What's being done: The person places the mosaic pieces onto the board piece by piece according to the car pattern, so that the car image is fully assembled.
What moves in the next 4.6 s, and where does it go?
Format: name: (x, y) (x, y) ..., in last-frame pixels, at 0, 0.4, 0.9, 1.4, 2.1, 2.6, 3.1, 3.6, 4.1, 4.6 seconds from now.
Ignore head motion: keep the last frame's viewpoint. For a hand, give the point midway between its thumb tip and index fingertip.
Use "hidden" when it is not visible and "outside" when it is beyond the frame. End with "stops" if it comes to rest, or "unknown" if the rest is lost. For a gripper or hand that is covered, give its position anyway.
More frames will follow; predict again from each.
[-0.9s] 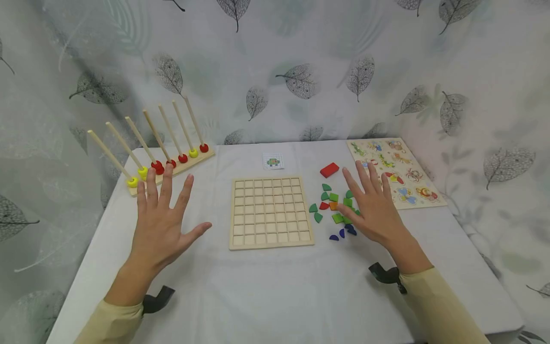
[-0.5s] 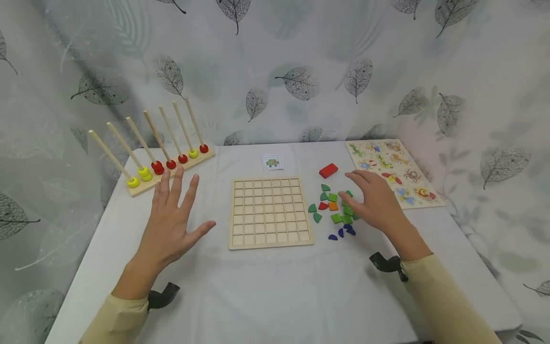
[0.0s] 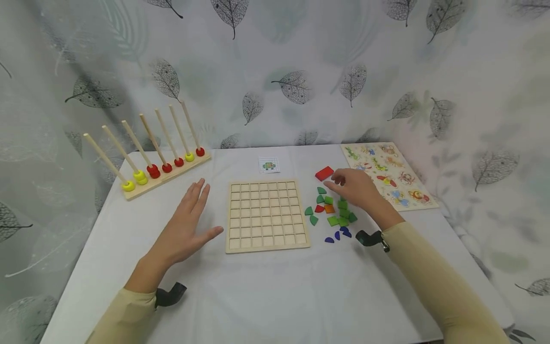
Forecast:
dark green quarter-circle mosaic piece: (321, 190) (321, 190) (321, 190) (320, 189) (319, 188) (318, 188) (313, 185) (307, 185) (300, 185) (292, 186)
left hand: (217, 207) (232, 213) (241, 224) stops
right hand: (330, 183) (325, 186) (324, 191) (323, 189) (321, 189) (319, 188) (316, 186) (311, 186) (304, 187) (294, 188)

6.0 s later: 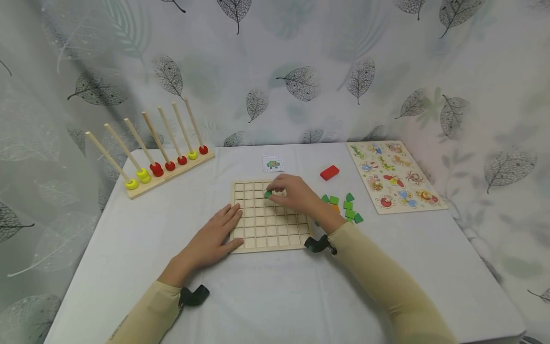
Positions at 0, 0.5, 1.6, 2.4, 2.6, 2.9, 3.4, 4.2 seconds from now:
dark green quarter-circle mosaic piece: (267, 195) (259, 197) (259, 202) stops
right hand: (270, 196) (262, 197) (260, 201) (261, 202) (261, 202) (262, 199) (272, 194) (289, 190)

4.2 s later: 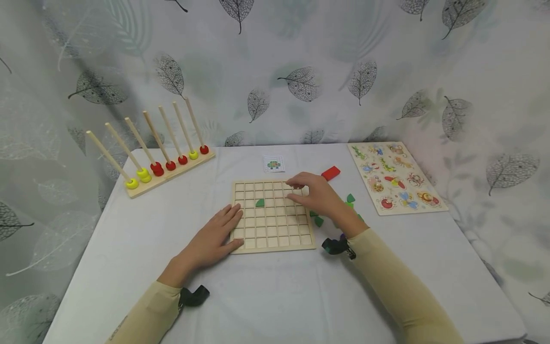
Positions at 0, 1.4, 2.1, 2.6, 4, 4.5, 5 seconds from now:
right hand: (289, 191) (323, 189) (337, 197) (339, 203) (337, 201) (337, 199) (334, 194)

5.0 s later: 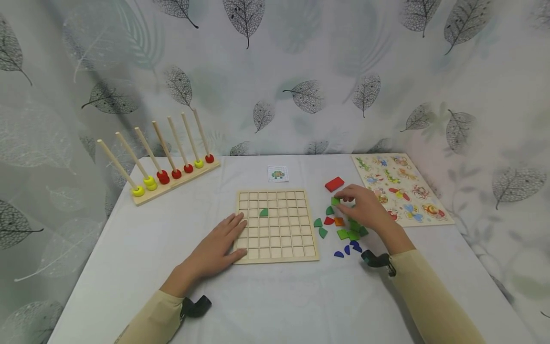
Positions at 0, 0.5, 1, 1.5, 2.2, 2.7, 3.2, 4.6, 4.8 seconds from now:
light green square mosaic piece: (335, 202) (326, 198) (316, 197) (306, 196) (290, 200) (278, 204) (274, 210) stops
right hand: (338, 204) (329, 200) (318, 200) (308, 199) (291, 202) (281, 206) (276, 211) (284, 207) (291, 206)

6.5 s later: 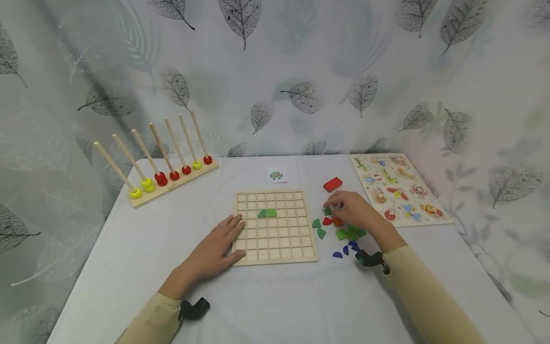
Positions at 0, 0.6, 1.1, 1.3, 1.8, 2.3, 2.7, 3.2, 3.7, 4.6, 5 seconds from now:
dark green quarter-circle mosaic piece: (327, 211) (327, 209) (328, 209) (328, 208) (327, 204) (324, 203) (324, 202) (320, 201) (316, 200) (305, 198) (299, 200)
right hand: (330, 210) (329, 212) (330, 211) (329, 211) (329, 207) (327, 206) (325, 204) (323, 204) (318, 203) (307, 201) (300, 203)

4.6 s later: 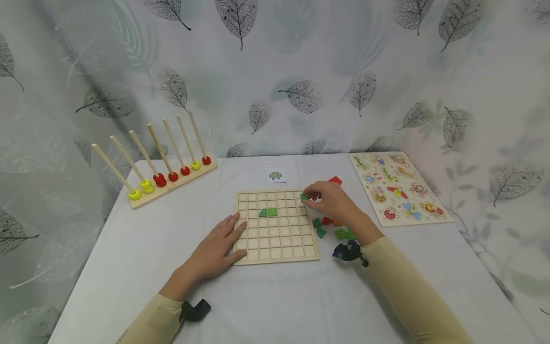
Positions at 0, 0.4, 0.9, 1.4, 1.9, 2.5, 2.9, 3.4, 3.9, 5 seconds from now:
dark green quarter-circle mosaic piece: (304, 198) (298, 200) (290, 202) (284, 206) (281, 211) stops
right hand: (306, 201) (299, 202) (291, 205) (285, 210) (283, 213) (283, 212) (292, 205) (311, 202) (318, 207) (319, 222)

